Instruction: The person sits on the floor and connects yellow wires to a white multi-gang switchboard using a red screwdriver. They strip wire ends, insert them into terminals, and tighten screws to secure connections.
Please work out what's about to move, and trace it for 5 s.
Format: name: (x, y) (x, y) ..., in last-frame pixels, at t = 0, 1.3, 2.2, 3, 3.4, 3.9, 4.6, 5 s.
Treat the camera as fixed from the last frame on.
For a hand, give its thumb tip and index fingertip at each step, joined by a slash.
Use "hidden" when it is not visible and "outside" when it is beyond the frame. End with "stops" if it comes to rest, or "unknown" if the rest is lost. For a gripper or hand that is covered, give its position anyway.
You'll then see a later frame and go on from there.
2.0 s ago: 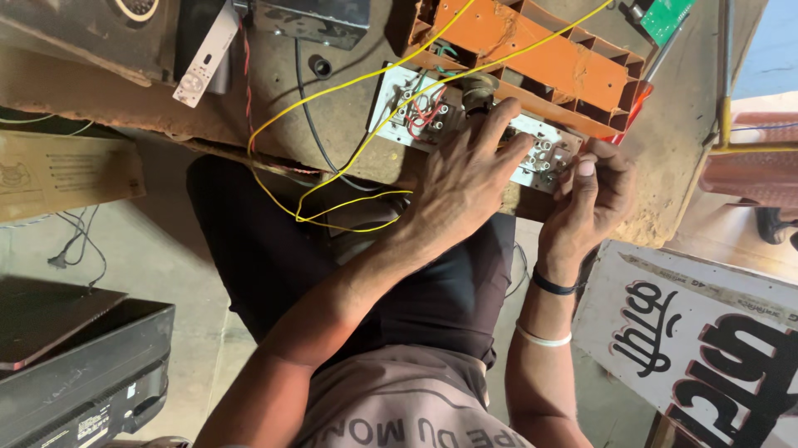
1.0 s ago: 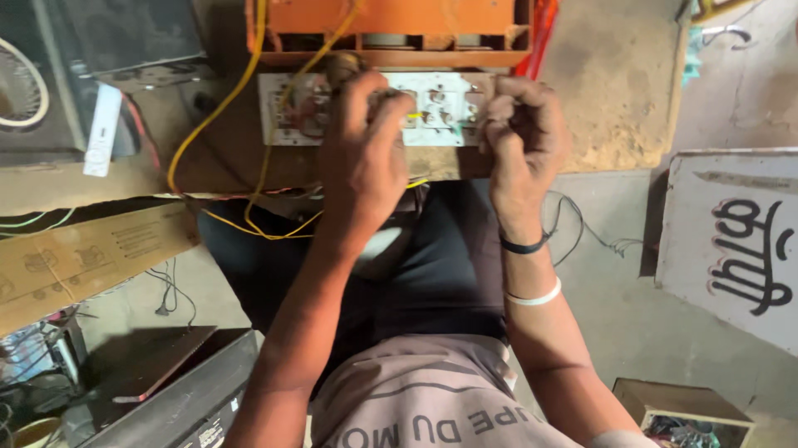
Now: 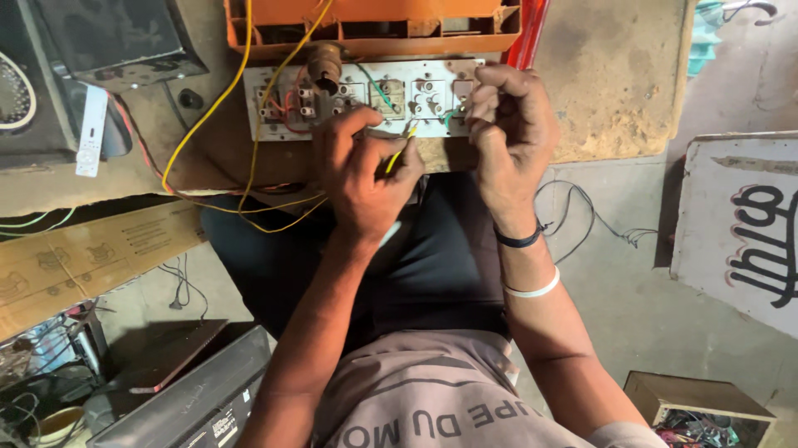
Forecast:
orange plastic switch box: (372, 17) (372, 17) (372, 17) outside outside stops
white multi-gang switchboard: (364, 100) (360, 107) (348, 107) (336, 113) (308, 60) (297, 56) (299, 56) (307, 58)
wooden drawer of parts: hidden hidden hidden (272, 223) (272, 223) (272, 223) (351, 209) (351, 230)
yellow wire: (166, 184) (152, 191) (134, 195) (118, 209) (123, 200) (119, 195) (137, 207) (135, 199)
left hand: (408, 139)/(395, 146) (415, 138)/(397, 147) (401, 133)/(383, 148) (391, 141)/(373, 154) (364, 94)/(341, 99) (357, 95)/(336, 102) (356, 93)/(334, 103) (365, 94)/(341, 106)
right hand: (485, 122)/(483, 84) (483, 127)/(481, 80) (453, 141)/(494, 91) outside (435, 191)/(424, 183) (359, 234)/(365, 172) (340, 232)/(359, 181) (350, 309)/(376, 239)

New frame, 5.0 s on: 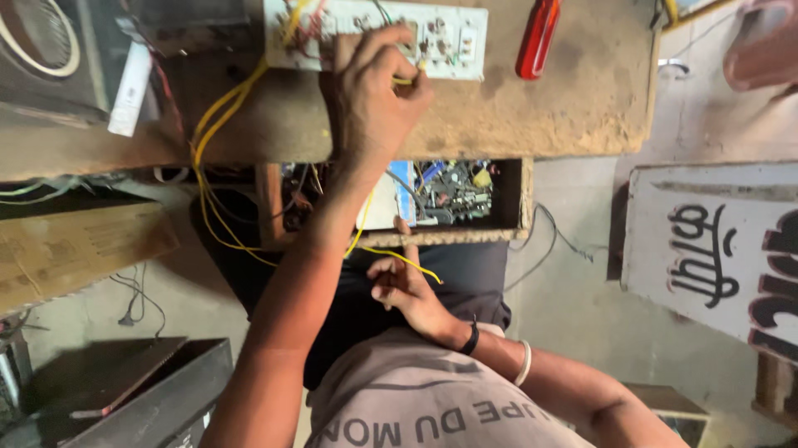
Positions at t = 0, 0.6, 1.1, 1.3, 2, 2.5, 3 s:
red-handled screwdriver: (541, 27) (541, 27) (541, 27) (541, 27) outside outside outside
yellow wire: (196, 156) (201, 146) (210, 136) (227, 132) (215, 135) stops
yellow wire: (218, 230) (218, 230) (251, 217) (263, 198) (248, 206) stops
right hand: (378, 291)/(402, 226) (397, 314)/(410, 244) (516, 212)/(523, 205) (560, 131)/(599, 101) outside outside outside

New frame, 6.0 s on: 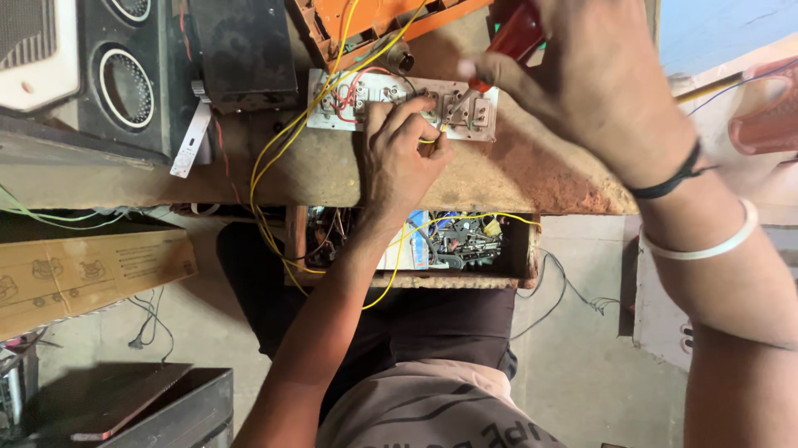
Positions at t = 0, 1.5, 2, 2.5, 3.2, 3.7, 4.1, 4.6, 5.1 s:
red-handled screwdriver: (505, 47) hidden hidden (453, 31) (471, 41) (472, 40) (475, 42) stops
white multi-gang switchboard: (401, 105) (366, 105) (366, 100) (337, 95) (408, 106) stops
yellow wire: (253, 187) (410, 219) (409, 213) (367, 200) (266, 168) stops
left hand: (441, 137)/(426, 140) (378, 133)/(374, 121) (378, 134)/(378, 125) (395, 147)/(400, 131) (432, 148)/(440, 133) (431, 146)/(440, 134) (440, 147)/(447, 136) (443, 139)/(449, 125) (448, 131)/(437, 124)

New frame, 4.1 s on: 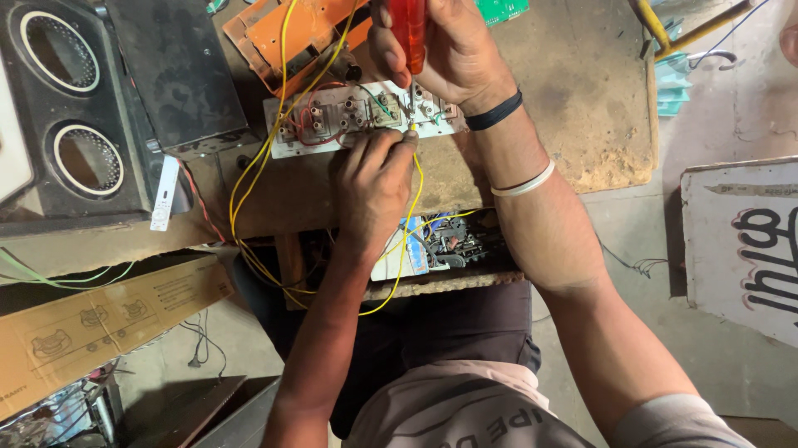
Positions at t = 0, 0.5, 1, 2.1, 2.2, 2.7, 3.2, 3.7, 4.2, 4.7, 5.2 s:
red-handled screwdriver: (410, 40) (416, 39) (413, 38) (406, 33) (403, 33) (418, 42) (413, 41) (403, 33) (441, 54) (441, 60) (438, 67)
left hand: (407, 152)/(412, 140) (410, 142)/(411, 128) (414, 133)/(399, 129) (414, 131)/(401, 129) (414, 130)/(401, 128) (416, 128)/(401, 128) (415, 130)/(400, 126) (416, 130)/(401, 128) (419, 134)/(402, 117) (414, 125)/(401, 123) (418, 124)/(405, 130)
right hand: outside/(395, 28) outside/(399, 25) outside/(396, 51) (427, 35)/(364, 20) (439, 15)/(355, 9) (443, 43)/(397, 31) (441, 19)/(386, 56) (441, 2)/(386, 23) (427, 73)/(437, 54) (428, 82)/(431, 61) (429, 97)/(436, 65)

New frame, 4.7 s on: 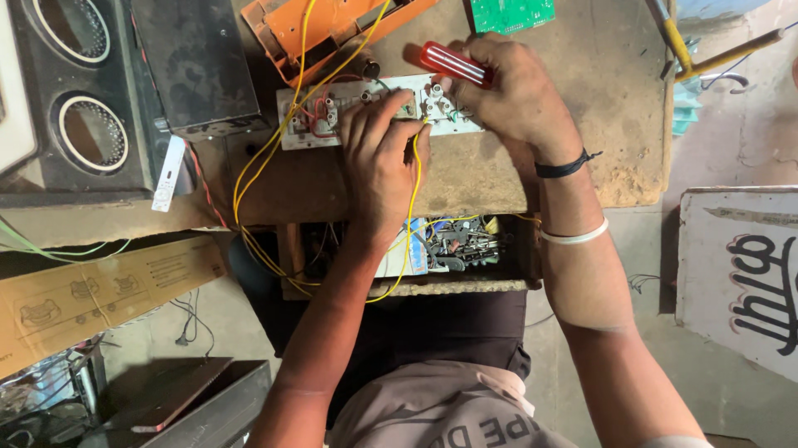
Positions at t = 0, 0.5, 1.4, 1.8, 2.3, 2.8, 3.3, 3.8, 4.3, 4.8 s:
red-handled screwdriver: (461, 66) (458, 73) (457, 79) (457, 79) (467, 58) (481, 52) (477, 45) (435, 71) stops
yellow wire: (234, 199) (234, 197) (236, 196) (235, 198) (234, 201) (227, 210) stops
right hand: (447, 87)/(451, 66) (446, 103)/(455, 70) (441, 107)/(452, 71) (440, 110)/(455, 74) (453, 79)/(458, 58) (489, 52)/outside (487, 45)/outside (440, 86)/(438, 45) (429, 92)/(418, 18) (424, 95)/(393, 3)

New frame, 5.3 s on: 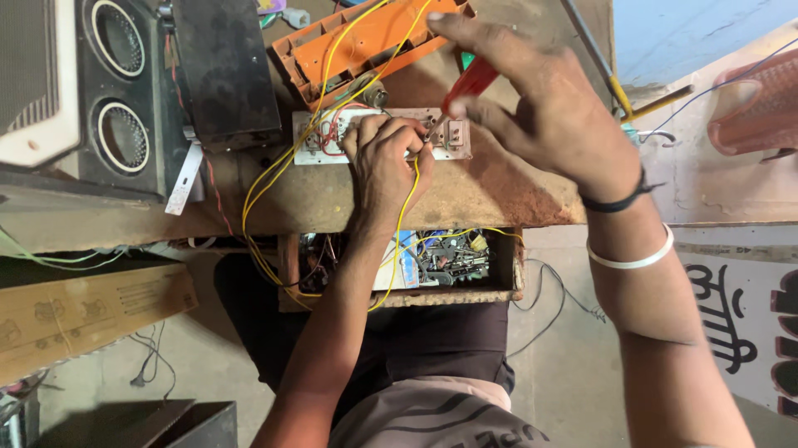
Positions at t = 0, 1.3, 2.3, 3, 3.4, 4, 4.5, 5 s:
red-handled screwdriver: (469, 85) (468, 73) (501, 76) (484, 105) (486, 98) (489, 87) (472, 91) (511, 105)
white multi-gang switchboard: (382, 136) (364, 145) (376, 143) (365, 141) (364, 139) (390, 140) stops
yellow wire: (243, 212) (264, 187) (269, 176) (269, 179) (262, 195) (254, 207) stops
right hand: (450, 105)/(441, 15) (443, 100)/(459, 41) (461, 102)/outside (455, 125)/(454, 27) (454, 129)/(456, 32) (464, 118)/(474, 27) (464, 116)/(456, 35) (489, 100)/(536, 71)

